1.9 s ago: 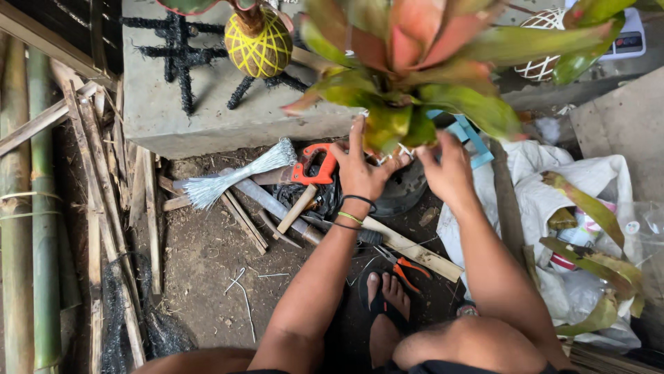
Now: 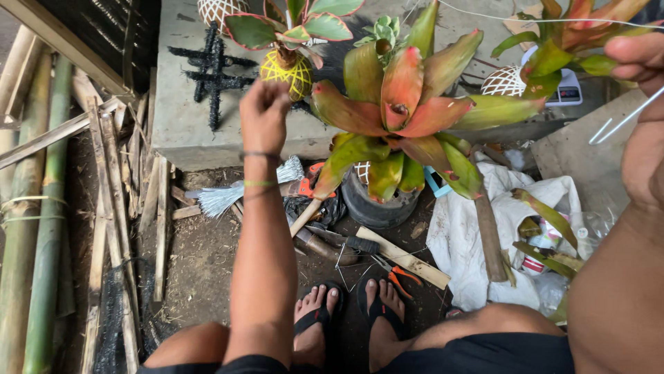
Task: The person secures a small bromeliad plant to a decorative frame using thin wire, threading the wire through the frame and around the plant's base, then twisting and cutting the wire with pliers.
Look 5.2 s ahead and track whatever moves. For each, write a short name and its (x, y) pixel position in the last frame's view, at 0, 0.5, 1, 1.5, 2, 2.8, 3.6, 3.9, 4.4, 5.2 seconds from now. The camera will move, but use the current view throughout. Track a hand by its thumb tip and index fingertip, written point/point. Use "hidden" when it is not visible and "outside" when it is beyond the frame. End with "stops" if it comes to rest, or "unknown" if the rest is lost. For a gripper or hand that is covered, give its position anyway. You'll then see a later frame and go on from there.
long thin silver wire: hidden (443, 46) (452, 98) (438, 112) (432, 112) (420, 124) (418, 96) (417, 94) (407, 108) (385, 92)
left hand: (290, 100)/(289, 96) (363, 74)/(368, 55) (368, 71)/(365, 45) (326, 50)/(313, 31) (320, 40)/(308, 25) (423, 40)/(407, 33) (443, 7)/(450, 8) (427, 20)/(434, 18) (366, 28)/(354, 8) (381, 186)/(362, 145)

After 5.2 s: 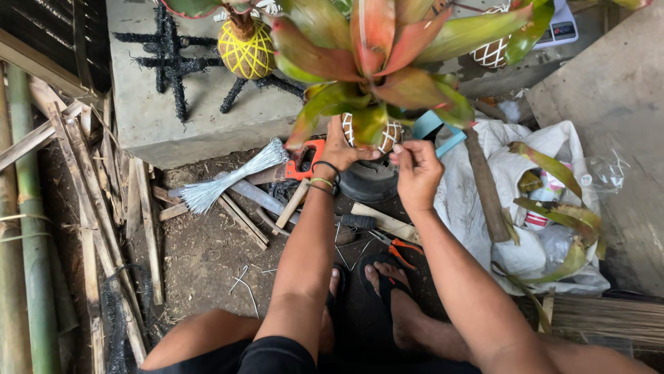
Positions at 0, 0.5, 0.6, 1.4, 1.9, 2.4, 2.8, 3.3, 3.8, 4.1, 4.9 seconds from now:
broad red-green bromeliad with white-netted root ball: (371, 81) (383, 65) (381, 71) (384, 75) (380, 77) (380, 80) (380, 80) (369, 77) (365, 85) stops
long thin silver wire: (365, 47) (383, 43) (375, 53) (380, 62) (376, 61) (375, 60) (376, 63) (366, 64) (365, 66) (368, 70) (369, 70)
left hand: (376, 154)/(350, 112) (377, 152)/(346, 102) (376, 154)/(345, 104) (381, 156)/(348, 113) (379, 158)/(349, 116) (374, 160)/(350, 116) (377, 162)/(352, 117) (376, 159)/(342, 119) (390, 163)/(349, 133) (380, 160)/(351, 132) (380, 158)/(352, 133)
right hand: (398, 148)/(402, 147) (401, 153)/(404, 151) (397, 153)/(400, 152) (389, 148)/(391, 145) (384, 152)/(387, 149) (383, 150)/(386, 150) (387, 145)/(386, 143) (380, 136)/(383, 129) (369, 133)/(373, 125) (367, 130)/(372, 130) (368, 130)/(372, 131)

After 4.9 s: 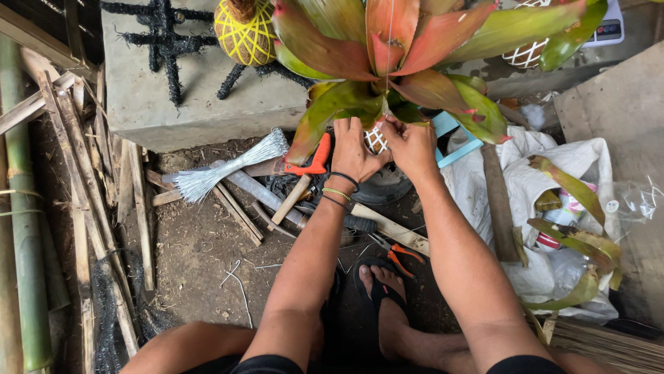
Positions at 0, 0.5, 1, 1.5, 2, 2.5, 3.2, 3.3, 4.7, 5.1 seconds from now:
broad red-green bromeliad with white-netted root ball: (384, 79) (384, 77) (388, 74) (386, 75) (386, 75) (384, 76) (386, 75) (389, 71) (393, 83) (400, 105)
long thin silver wire: (390, 54) (391, 49) (397, 48) (395, 50) (392, 50) (391, 51) (395, 52) (398, 51) (400, 53) (422, 64)
left hand: (391, 154)/(364, 124) (390, 149)/(363, 126) (392, 154)/(366, 115) (388, 149)/(368, 103) (386, 146)/(366, 118) (388, 140)/(369, 115) (395, 152)/(365, 122) (394, 149)/(367, 120) (394, 148)/(384, 127) (396, 155)/(389, 126)
right hand: (382, 123)/(386, 124) (383, 123)/(387, 125) (385, 122)/(387, 122) (383, 121)/(384, 122) (382, 121)/(385, 125) (382, 120)/(385, 122) (385, 120)/(384, 118) (387, 119)/(386, 119) (399, 133)/(400, 123) (400, 194)/(402, 177)

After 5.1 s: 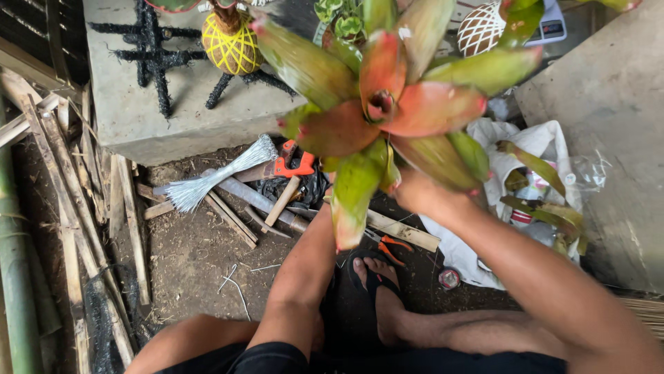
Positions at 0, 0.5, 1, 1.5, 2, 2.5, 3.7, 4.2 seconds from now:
broad red-green bromeliad with white-netted root ball: (382, 116) (391, 132) (393, 115) (395, 109) (405, 113) (405, 106) (398, 113) (398, 113)
long thin silver wire: (397, 78) (430, 91) (448, 55) (444, 33) (466, 41) (456, 36) (446, 35) (443, 41)
left hand: (382, 162)/(373, 136) (384, 162)/(380, 132) (378, 161)/(380, 129) (363, 161)/(363, 121) (395, 151)/(388, 135) (386, 136)/(387, 127) (380, 149)/(382, 139) (370, 148)/(365, 125)
right hand: (389, 195)/(389, 179) (448, 119)/(451, 79) (464, 19)/(457, 44) outside/(464, 7) outside outside outside outside

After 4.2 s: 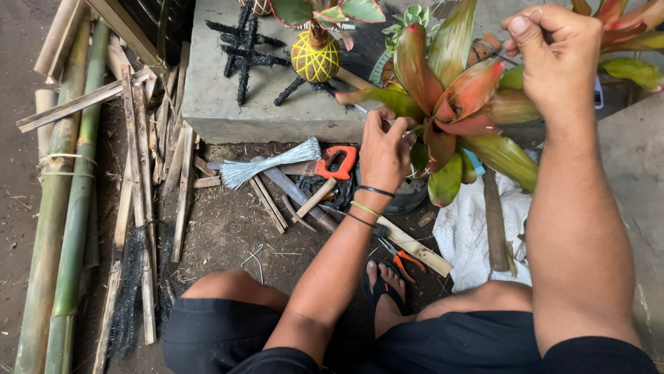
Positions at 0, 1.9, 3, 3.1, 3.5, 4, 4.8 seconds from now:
broad red-green bromeliad with white-netted root ball: (434, 121) (437, 108) (470, 2) outside outside hidden hidden
left hand: (407, 139)/(408, 118) (377, 64)/(380, 55) (431, 133)/(453, 113) (403, 165)/(431, 143) (166, 123)/(169, 117) outside outside
right hand: (517, 17)/(509, 25) (500, 16)/(512, 21) outside outside outside unknown

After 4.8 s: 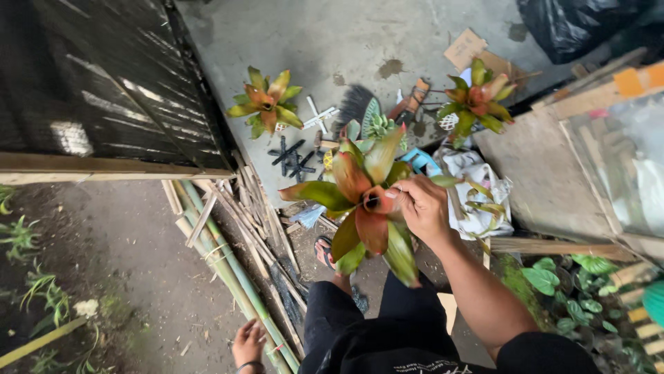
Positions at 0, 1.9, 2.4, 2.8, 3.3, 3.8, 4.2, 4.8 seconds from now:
broad red-green bromeliad with white-netted root ball: (368, 203) (345, 83) (359, 89) (359, 89) hidden hidden hidden hidden
pink-tipped bromeliad with white-netted root ball: (472, 104) (472, 104) (472, 104) (472, 104) (472, 104) (472, 104) (530, 128) (512, 142)
right hand: (391, 190)/(397, 188) (362, 69)/(367, 62) (443, 251)/(447, 258) (506, 300)/(507, 293) (527, 369)/(523, 366) (504, 288)/(499, 282) (529, 147)/(521, 142) (493, 145)/(502, 136)

